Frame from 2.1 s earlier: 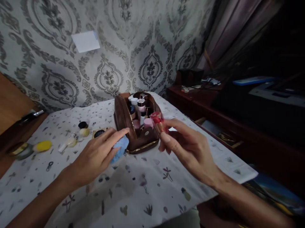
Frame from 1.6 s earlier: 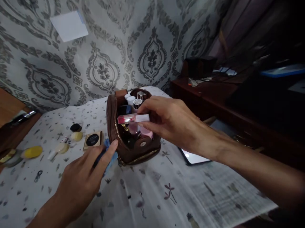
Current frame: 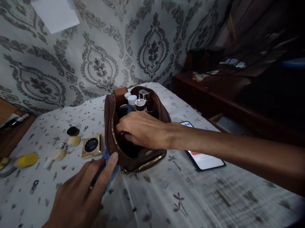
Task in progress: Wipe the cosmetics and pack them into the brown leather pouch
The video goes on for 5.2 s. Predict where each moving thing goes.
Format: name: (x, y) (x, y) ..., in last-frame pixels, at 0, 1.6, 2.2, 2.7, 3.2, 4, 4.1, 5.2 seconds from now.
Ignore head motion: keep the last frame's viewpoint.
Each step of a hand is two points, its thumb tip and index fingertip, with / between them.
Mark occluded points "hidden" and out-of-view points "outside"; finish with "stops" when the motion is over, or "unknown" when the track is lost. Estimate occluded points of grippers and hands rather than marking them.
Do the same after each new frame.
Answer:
blue cleaning cloth: (110, 170) (109, 167) (112, 166) (114, 165) (104, 178) (40, 173) (37, 170) (46, 166)
left hand: (86, 183)/(115, 156) (102, 189)/(114, 163) unknown
right hand: (126, 133)/(122, 138) (166, 165)/(158, 180) unknown

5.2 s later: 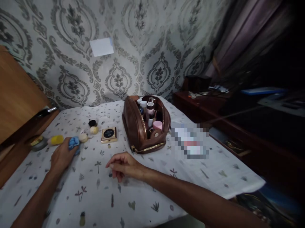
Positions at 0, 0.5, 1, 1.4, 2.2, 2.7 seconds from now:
blue cleaning cloth: (74, 144) (83, 149) (95, 155) (107, 152) (104, 150) (103, 149)
white cosmetic tube: hidden hidden (113, 151) (118, 146) (114, 160) (111, 148)
beige makeup sponge: (83, 137) hidden hidden hidden hidden (81, 158)
right hand: (107, 167)/(107, 169) (111, 157)/(107, 156) (120, 150)/(116, 149) (118, 149)/(115, 149) (110, 163)/(111, 161) (111, 156)/(113, 161)

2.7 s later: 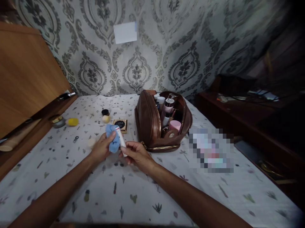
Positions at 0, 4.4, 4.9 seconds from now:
white cosmetic tube: (121, 139) (191, 104) (188, 96)
right hand: (120, 147)/(121, 152) (192, 104)/(186, 105) (191, 96)/(186, 90)

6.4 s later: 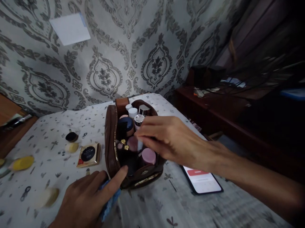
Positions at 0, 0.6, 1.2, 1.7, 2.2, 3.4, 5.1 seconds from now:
blue cleaning cloth: (110, 199) (111, 202) (111, 202) (114, 203) (116, 203) (113, 200) (61, 206)
left hand: (100, 193)/(125, 166) (94, 198)/(124, 166) (95, 196)/(126, 164) (102, 192)/(124, 166) (108, 190)/(125, 165) (119, 201)/(125, 167) (61, 206)/(70, 185)
right hand: (140, 137)/(139, 143) (127, 148)/(121, 145) (121, 150)/(119, 152) (120, 152)/(120, 151) (121, 141)/(121, 141) (133, 140)/(127, 140) unknown

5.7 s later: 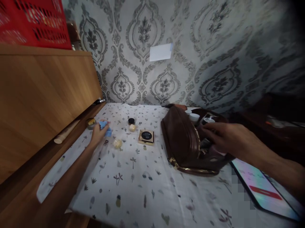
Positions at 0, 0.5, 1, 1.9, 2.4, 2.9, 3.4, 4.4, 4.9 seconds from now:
blue cleaning cloth: (105, 128) (106, 126) (131, 142) (155, 164) (145, 156) (149, 161) (145, 158) (150, 163) (148, 159)
small jar with yellow lid: hidden hidden (137, 139) (155, 167) (151, 163) (158, 157) (154, 164) (158, 160) (157, 159)
left hand: (108, 124)/(109, 123) (108, 127)/(108, 123) (144, 136)/(139, 136) (167, 157)/(164, 156) (153, 145)/(153, 150) (159, 159)/(156, 147) (155, 150)/(152, 148) (162, 172)/(158, 152) (158, 154)/(157, 152)
right hand: (205, 130)/(201, 132) (164, 165)/(158, 168) (152, 167)/(151, 146) (152, 171)/(149, 157) (150, 173)/(150, 158) (155, 165)/(154, 149) (151, 172)/(148, 156) (160, 158)/(156, 160) (156, 165)/(153, 153)

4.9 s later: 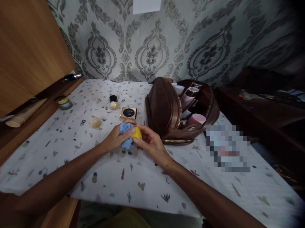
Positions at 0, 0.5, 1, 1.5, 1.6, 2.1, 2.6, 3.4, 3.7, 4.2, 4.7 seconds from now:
blue cleaning cloth: (126, 134) (125, 134) (124, 133) (125, 138) (125, 138) (129, 141) (127, 139) (124, 136) (125, 137) (123, 138) (120, 143)
small jar with yellow lid: (136, 134) (131, 138) (138, 135) (136, 138) (135, 138) (138, 143) (137, 141) (135, 134) (135, 134) (134, 139) (137, 141)
right hand: (133, 138)/(133, 128) (130, 145)/(130, 126) (131, 142)/(136, 134) (128, 145)/(130, 139) (128, 147)/(130, 139) (131, 149)/(133, 142) (130, 148)/(130, 134) (134, 137)/(137, 131) (139, 130)/(137, 130) (130, 150)/(131, 133) (132, 153)/(135, 132)

